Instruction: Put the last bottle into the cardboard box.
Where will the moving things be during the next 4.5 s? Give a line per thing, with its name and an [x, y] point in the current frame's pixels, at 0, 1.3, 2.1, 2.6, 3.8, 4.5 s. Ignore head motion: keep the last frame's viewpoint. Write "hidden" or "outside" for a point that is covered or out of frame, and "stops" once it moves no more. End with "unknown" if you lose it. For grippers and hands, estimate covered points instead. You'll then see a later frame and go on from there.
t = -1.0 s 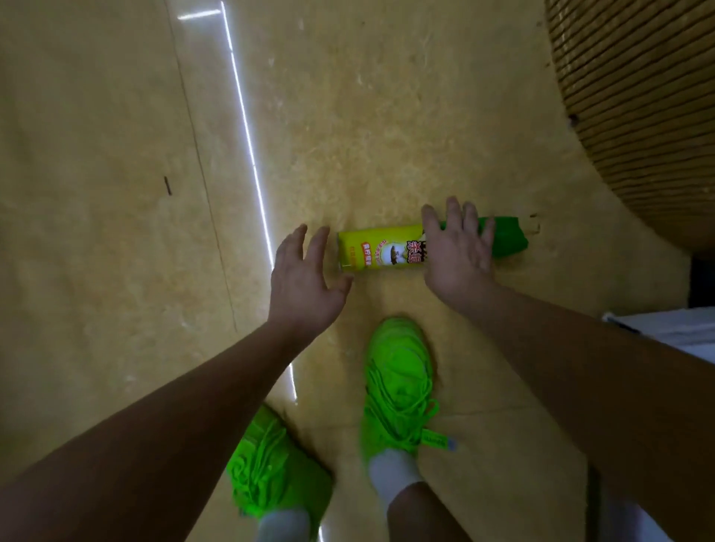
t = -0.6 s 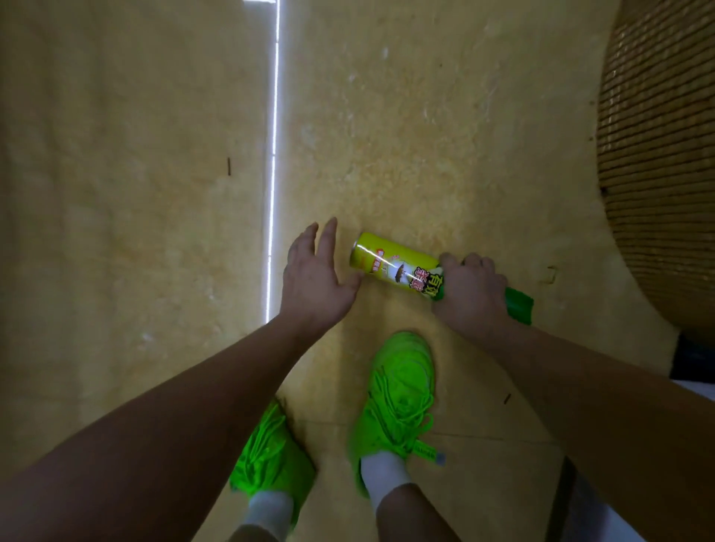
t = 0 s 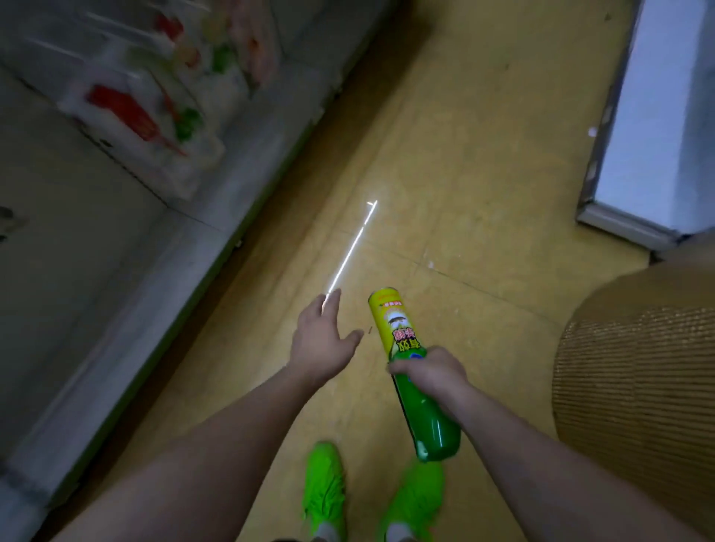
green and yellow spray can: [412, 371] hidden hidden hidden outside outside

